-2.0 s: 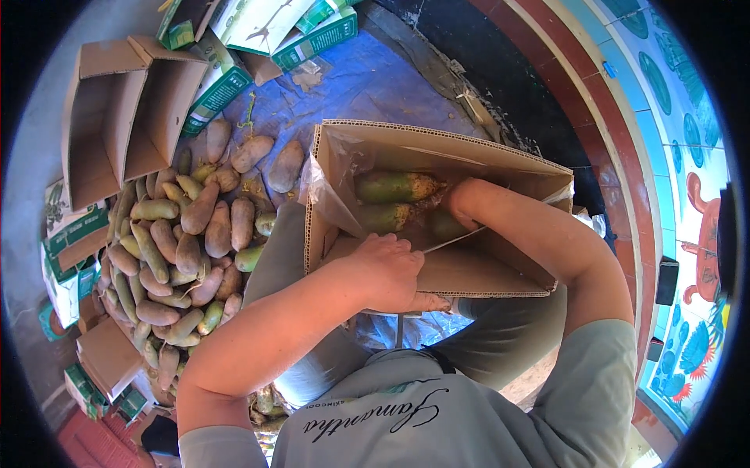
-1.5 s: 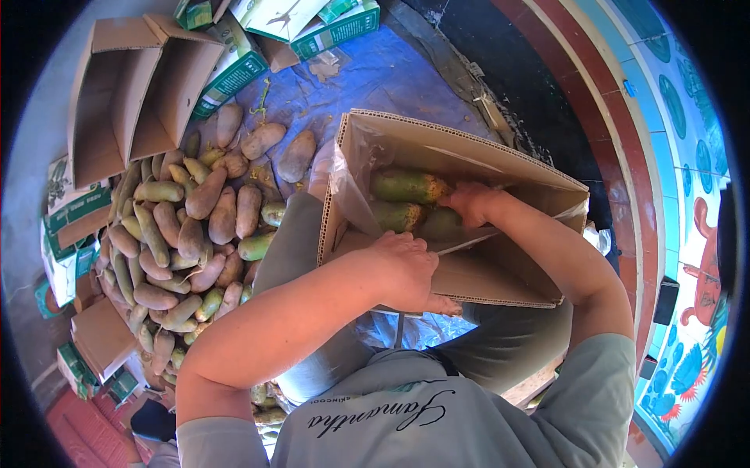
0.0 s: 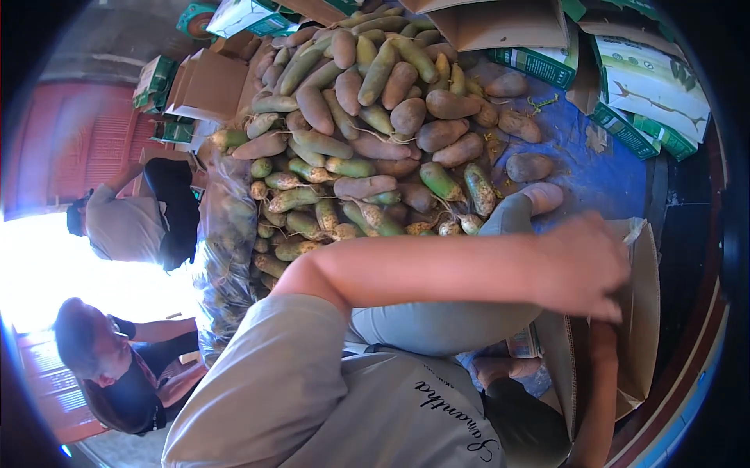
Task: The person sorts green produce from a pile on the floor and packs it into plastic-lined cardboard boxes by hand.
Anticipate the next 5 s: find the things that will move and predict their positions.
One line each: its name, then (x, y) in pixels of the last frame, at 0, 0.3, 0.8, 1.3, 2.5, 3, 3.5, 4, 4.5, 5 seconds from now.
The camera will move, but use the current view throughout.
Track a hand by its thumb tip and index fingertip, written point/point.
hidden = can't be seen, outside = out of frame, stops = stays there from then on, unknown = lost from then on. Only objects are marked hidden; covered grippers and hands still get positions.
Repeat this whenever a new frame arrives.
green radish with muddy pale end: hidden hidden (323, 211) (325, 215) (435, 128) (405, 145) (399, 212) stops
speckled green radish: hidden hidden hidden hidden hidden hidden (341, 215) (348, 223) (387, 170) (451, 171)
left hand: (603, 317)/(607, 275) (415, 150)/(410, 140) (325, 216)/(313, 218) (334, 224)/(319, 217) (398, 111)/(399, 76) (358, 114)/(372, 108) (355, 209)/(349, 209) (361, 208)/(358, 211) (364, 162)/(354, 144) (408, 131)/(430, 133)
right hand: (594, 328)/(597, 316) (615, 341)/(614, 333) (607, 360)/(612, 351) (609, 368)/(617, 359) (480, 183)/(500, 119) (484, 188)/(491, 132) (475, 194)/(477, 166) (475, 198)/(477, 174) (443, 205)/(437, 155) (462, 209)/(476, 153)

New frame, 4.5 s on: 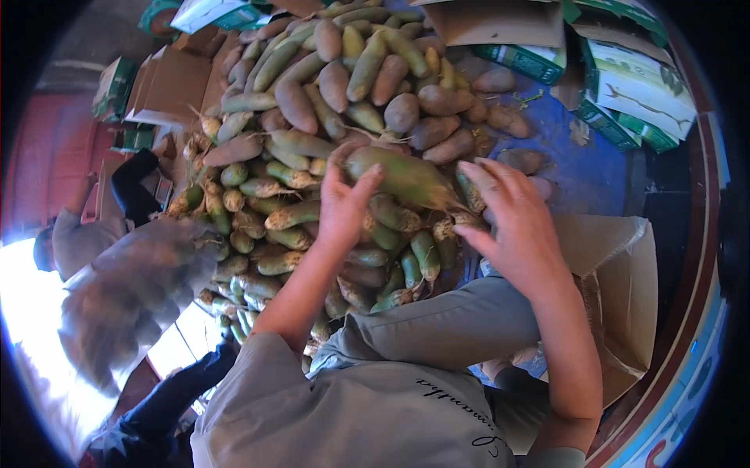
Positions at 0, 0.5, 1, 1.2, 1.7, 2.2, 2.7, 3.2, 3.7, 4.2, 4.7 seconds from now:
speckled green radish: (401, 177) (463, 177) (465, 179) (471, 184) (476, 190) (479, 194) (466, 204) (457, 217) stops
long smooth green radish: hidden (278, 216) (278, 216) (278, 216) (278, 216) (278, 216) (261, 214) (350, 136) (699, 256) hidden (663, 345)
left hand: (378, 169)/(362, 148) (429, 136)/(447, 138) (424, 151)/(431, 142) (420, 162)/(425, 154) (420, 172)/(420, 167) (388, 189)/(382, 186) (289, 215)/(293, 207) (315, 141)/(297, 111) (485, 64)/(517, 75) (585, 190)/(607, 151) (565, 332)/(551, 292)
right hand: (476, 217)/(476, 167) (490, 220)/(504, 162) (501, 194)/(507, 161) (509, 187)/(508, 167) (496, 222)/(499, 175) (502, 225)/(503, 178) (495, 230)/(486, 187) (484, 203)/(490, 154) (586, 234)/(614, 169) (658, 357)/(683, 323) (613, 342)/(625, 325)

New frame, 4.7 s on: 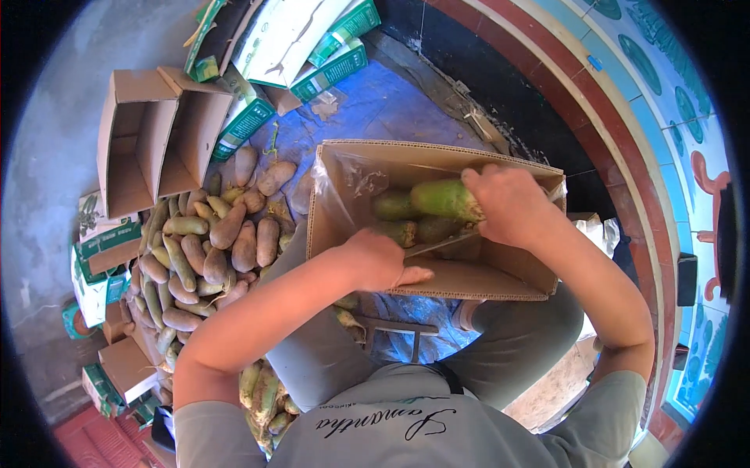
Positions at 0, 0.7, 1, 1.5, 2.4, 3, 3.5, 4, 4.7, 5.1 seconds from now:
long smooth green radish: (449, 199) (385, 212) (393, 223) (388, 220) (373, 213) (631, 266) (555, 382) (546, 406) hidden hidden
thick dusty green radish: hidden hidden hidden hidden hidden hidden hidden hidden (232, 338) (258, 347)
left hand: (423, 275)/(385, 261) (434, 291)/(391, 281) (320, 234)/(318, 216) (304, 334)/(299, 333) (319, 345)/(312, 334) (307, 318)/(304, 304) (296, 292)/(299, 276) (274, 308)/(271, 291) (222, 339)/(218, 333) (241, 341)/(246, 335)
right hand: (489, 215)/(479, 188) (421, 226)/(419, 195) (442, 208)/(432, 181) (443, 220)/(438, 201) (436, 220)/(444, 188) (645, 309)/(609, 307) (554, 398)/(541, 389) (539, 413)/(545, 410) (582, 350)/(585, 348) (635, 271)/(636, 242)

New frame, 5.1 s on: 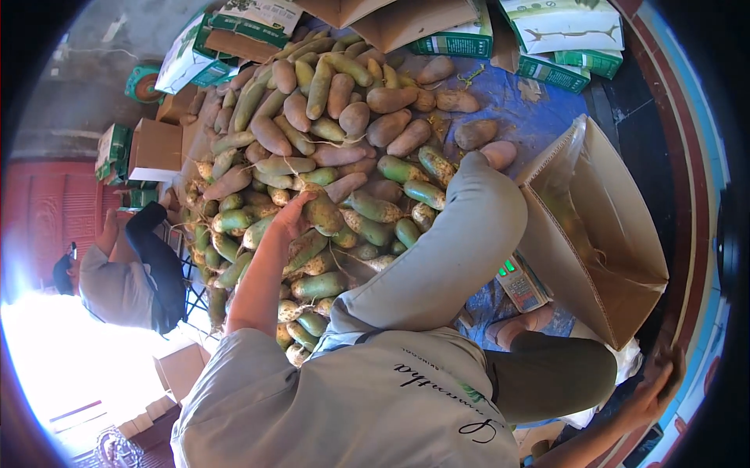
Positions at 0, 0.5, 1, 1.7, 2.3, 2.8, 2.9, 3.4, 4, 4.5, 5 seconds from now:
thick dusty green radish: (322, 212) (320, 208) (338, 205) (337, 204) (393, 161) (450, 80) (468, 82) (578, 92) (637, 246) (563, 225) (527, 200)
left hand: (319, 193)/(322, 193) (330, 199)/(311, 179) (306, 271)/(294, 242) (349, 199)/(318, 193) (395, 115)/(418, 127) (383, 46)/(421, 50) (402, 47)/(437, 52) (510, 29)/(506, 33) (570, 268)/(548, 235) (535, 309)/(533, 261) (543, 306)/(534, 263)
right hand: (672, 366)/(681, 350) (579, 263)/(578, 241) (568, 275)/(566, 258) (554, 267)/(554, 249) (448, 173)/(413, 112) (472, 125)/(499, 71) (490, 122)/(509, 75) (592, 149)/(611, 110) (640, 273)/(662, 255) (569, 245)/(587, 234) (517, 222)/(540, 205)

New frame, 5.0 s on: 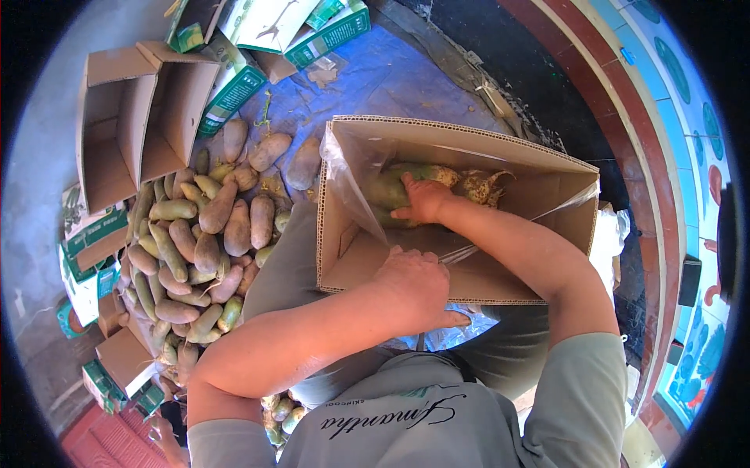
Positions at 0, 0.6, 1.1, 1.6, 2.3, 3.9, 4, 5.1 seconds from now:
thick dusty green radish: (396, 188) (378, 188) hidden hidden hidden hidden hidden (385, 191)
plump glossy green radish: (276, 342) (276, 342) (276, 342) (276, 342) (283, 332) (209, 300) (210, 293) (467, 193)
left hand: (462, 321)/(430, 278) (462, 322)/(431, 278) (475, 300)/(447, 277) (216, 290)/(201, 283) (282, 329)/(267, 332) (172, 292)/(191, 271) (172, 288)/(191, 269) (480, 293)/(437, 270)
right hand: (401, 220)/(413, 179) (373, 199)/(393, 199) (405, 194)/(411, 187) (527, 194)/(534, 195) (516, 235)/(514, 218) (251, 312)/(188, 286) (257, 310)/(196, 271) (493, 216)/(493, 167)

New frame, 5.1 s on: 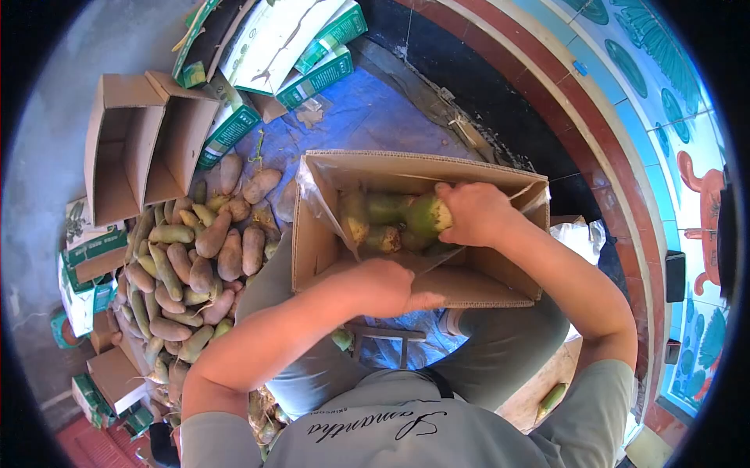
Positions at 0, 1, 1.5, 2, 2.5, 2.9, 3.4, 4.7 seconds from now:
plump glossy green radish: (428, 215) (408, 210) (399, 208) stops
large dirt-streaked green radish: (214, 397) (214, 397) (214, 397) (220, 372) (127, 326) (139, 299) (128, 316) (507, 157)
left hand: (441, 302)/(405, 287) (203, 329)/(196, 321) (285, 368)/(267, 360) (249, 375)/(250, 364) (193, 299)/(188, 274) (186, 266)/(189, 252) (157, 255)/(174, 242) (309, 253)/(304, 211)
right hand: (453, 235)/(452, 191) (432, 196)/(427, 172) (426, 230)/(425, 213) (387, 244)/(382, 224) (201, 294)/(207, 256) (195, 282)/(203, 234) (202, 305)/(191, 245) (467, 233)/(486, 133)

